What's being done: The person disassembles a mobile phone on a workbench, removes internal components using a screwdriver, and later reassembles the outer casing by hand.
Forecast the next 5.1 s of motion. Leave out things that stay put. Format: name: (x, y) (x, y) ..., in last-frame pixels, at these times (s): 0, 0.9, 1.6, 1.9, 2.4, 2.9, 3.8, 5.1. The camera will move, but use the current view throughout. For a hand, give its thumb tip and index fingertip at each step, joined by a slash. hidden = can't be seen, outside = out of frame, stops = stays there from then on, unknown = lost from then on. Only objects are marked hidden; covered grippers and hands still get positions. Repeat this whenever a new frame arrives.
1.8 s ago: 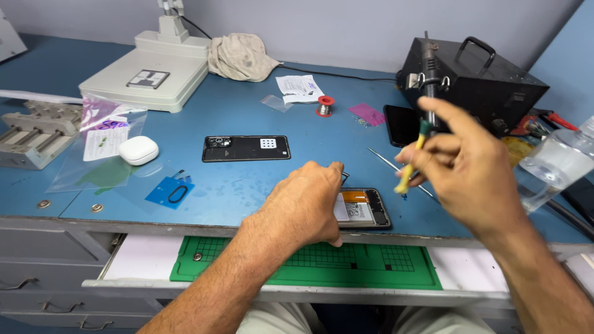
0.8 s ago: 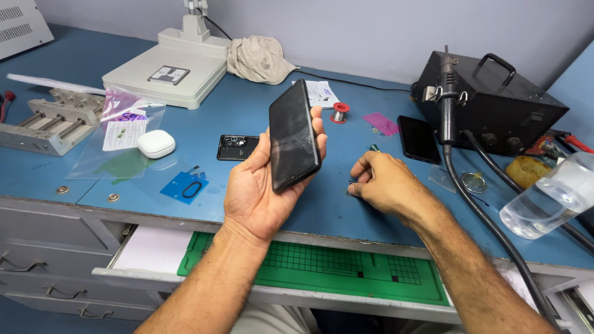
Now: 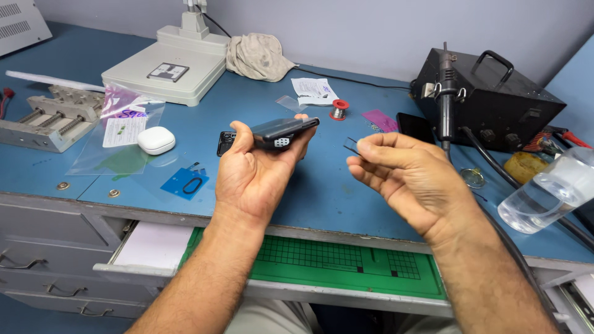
black smartphone body: (281, 132) (279, 133) (275, 133) (261, 131) (227, 150) (278, 167) (311, 213) (358, 180)
black phone back cover: (227, 144) (227, 144) (227, 144) (227, 144) (265, 147) (350, 92) (310, 212) (357, 179)
small black SIM tray: (353, 147) (317, 137) hidden hidden hidden hidden hidden hidden
left hand: (233, 121)/(278, 108) (240, 97)/(275, 113) (277, 105)/(246, 103) (274, 107)/(230, 100) (232, 112)/(239, 146) (229, 114)/(304, 142) (268, 130)/(332, 198) (284, 134)/(312, 163)
right hand: (366, 144)/(366, 144) (328, 132)/(343, 104) (333, 160)/(333, 137) (316, 157)/(315, 145) (275, 161)/(280, 120) (372, 108)/(351, 90) (335, 244)/(313, 221) (373, 215)/(348, 186)

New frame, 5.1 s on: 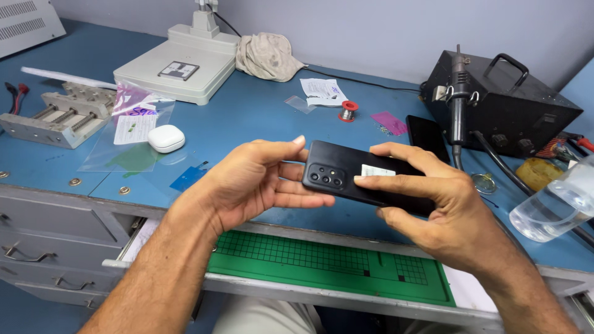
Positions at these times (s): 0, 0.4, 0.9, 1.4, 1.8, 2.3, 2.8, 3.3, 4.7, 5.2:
black smartphone body: (369, 180) (373, 184) (363, 165) (363, 161) (374, 163) (362, 166) (367, 172) (340, 148) (333, 163) (336, 178)
black phone back cover: (369, 178) (373, 182) (364, 164) (363, 162) (372, 165) (361, 169) (366, 171) hidden hidden hidden
left hand: (297, 132)/(323, 162) (321, 152)/(330, 178) (317, 151)/(326, 157) (322, 146)/(333, 129) (341, 153)/(355, 135) (325, 133)/(339, 141) (308, 130)/(325, 120) (291, 124)/(301, 125) (312, 139)/(312, 129) (304, 145)/(307, 137)
right hand: (384, 215)/(360, 185) (389, 217)/(365, 188) (430, 156)/(416, 140) (415, 158)/(421, 152) (380, 146)/(414, 159) (367, 150)/(393, 160) (397, 167)/(385, 167) (396, 168)/(384, 162) (346, 173)/(346, 141) (346, 176)/(345, 148)

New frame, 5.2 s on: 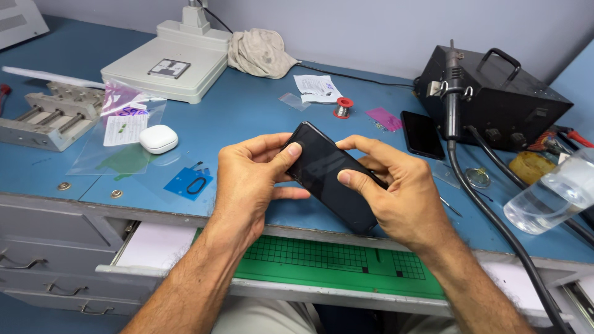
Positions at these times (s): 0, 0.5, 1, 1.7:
black smartphone body: (332, 178) (343, 165) (291, 169) (261, 178)
left hand: (298, 146)/(301, 137) (317, 150)/(327, 155) (280, 143)/(287, 143) (254, 155)/(243, 153)
right hand: (342, 175)/(340, 147) (358, 158)/(359, 136) (384, 168)/(380, 170) (584, 142)/(540, 131)

